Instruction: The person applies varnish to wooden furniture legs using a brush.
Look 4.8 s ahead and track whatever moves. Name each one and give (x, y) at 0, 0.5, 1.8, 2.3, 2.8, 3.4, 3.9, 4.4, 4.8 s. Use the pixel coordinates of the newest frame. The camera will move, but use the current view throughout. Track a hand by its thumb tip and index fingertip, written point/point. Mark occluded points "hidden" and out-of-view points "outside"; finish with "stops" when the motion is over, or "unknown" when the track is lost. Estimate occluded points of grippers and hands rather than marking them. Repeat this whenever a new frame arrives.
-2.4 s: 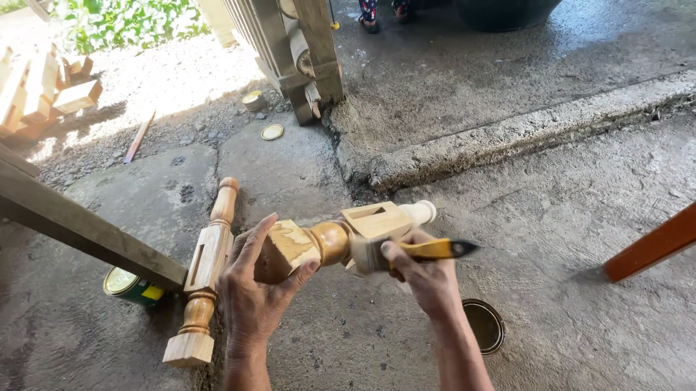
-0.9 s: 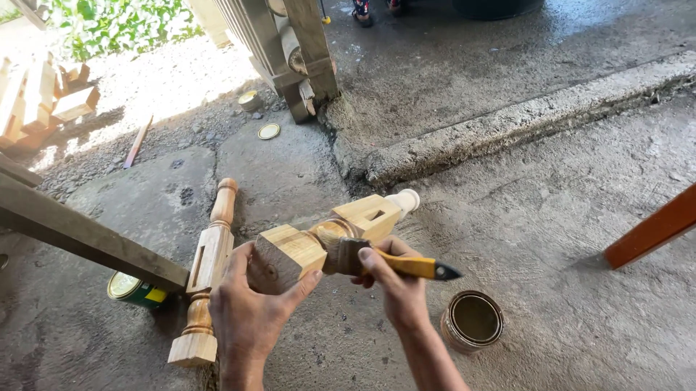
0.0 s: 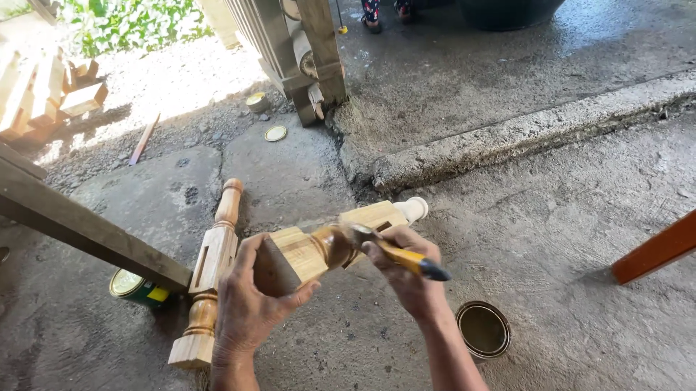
turned wooden furniture leg: (341, 241) (356, 246) (347, 236) (347, 238) (343, 240) (351, 246) (353, 248) (351, 253) (350, 247)
yellow-handled paintbrush: (394, 253) (402, 240) (420, 249) (405, 252) (418, 251) (422, 260) (397, 249) (406, 261) (396, 263)
left hand: (318, 287)/(267, 235) (339, 310)/(304, 239) (326, 263)/(275, 245) (320, 270)/(271, 245) (279, 253)/(259, 249) (278, 244)/(263, 247) (288, 237)/(265, 243) (278, 237)/(275, 236) (273, 234)/(277, 239)
right hand: (370, 247)/(376, 250) (384, 238)/(390, 241) (393, 246)/(401, 259) (411, 244)/(391, 245) (417, 240)/(401, 240) (425, 251)/(416, 248) (374, 243)/(381, 252) (387, 253)/(388, 255) (373, 252)/(376, 262)

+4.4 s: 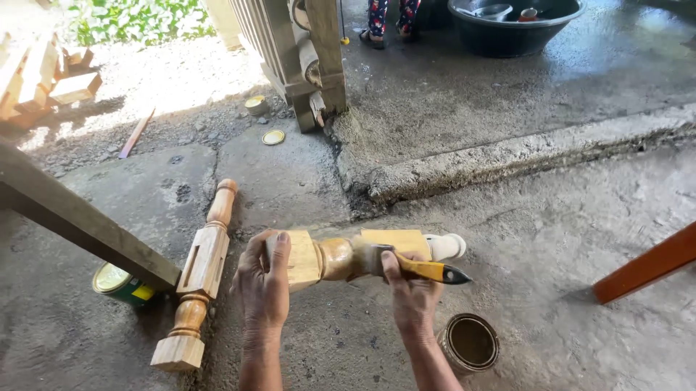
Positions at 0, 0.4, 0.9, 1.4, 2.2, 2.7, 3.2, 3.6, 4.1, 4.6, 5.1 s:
turned wooden furniture leg: (353, 255) (352, 249) (349, 247) (357, 243) (357, 243) (356, 245) (357, 242) (360, 241) (370, 244) (378, 248) (400, 264)
yellow-handled paintbrush: (407, 265) (397, 267) (390, 270) (393, 274) (374, 292) (372, 296) (391, 279) (422, 264) (423, 242) (426, 251) (449, 243)
left hand: (282, 236)/(277, 235) (277, 233)/(279, 239) (266, 236)/(263, 227) (306, 258)/(269, 223) (300, 237)/(255, 220) (280, 234)/(266, 231) (280, 232)/(264, 229) (310, 251)/(270, 223) (326, 262)/(291, 214) (339, 276)/(314, 217) (365, 315)/(366, 253)
right hand: (389, 257)/(388, 259) (375, 255)/(377, 266) (367, 253)/(366, 257) (373, 260)/(372, 265) (356, 277)/(361, 285) (347, 291)/(354, 301) (374, 273)/(373, 280) (397, 249)/(402, 254) (399, 232)/(406, 231) (403, 247)/(411, 253) (426, 249)/(435, 251)

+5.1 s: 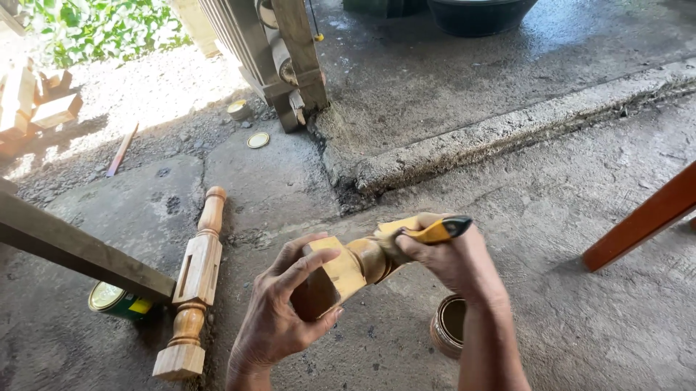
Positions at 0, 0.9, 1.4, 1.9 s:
turned wooden furniture leg: (372, 260) (382, 262) (391, 266) (391, 262)
yellow-handled paintbrush: (422, 234) (436, 241) (421, 215) (411, 214)
left hand: (342, 313)/(336, 252) (350, 325)/(356, 264) (358, 342)/(373, 279) (360, 330)/(366, 271)
right hand: (400, 241)/(409, 242) (414, 246)/(431, 256) (392, 222)/(402, 217) (394, 223)/(403, 216)

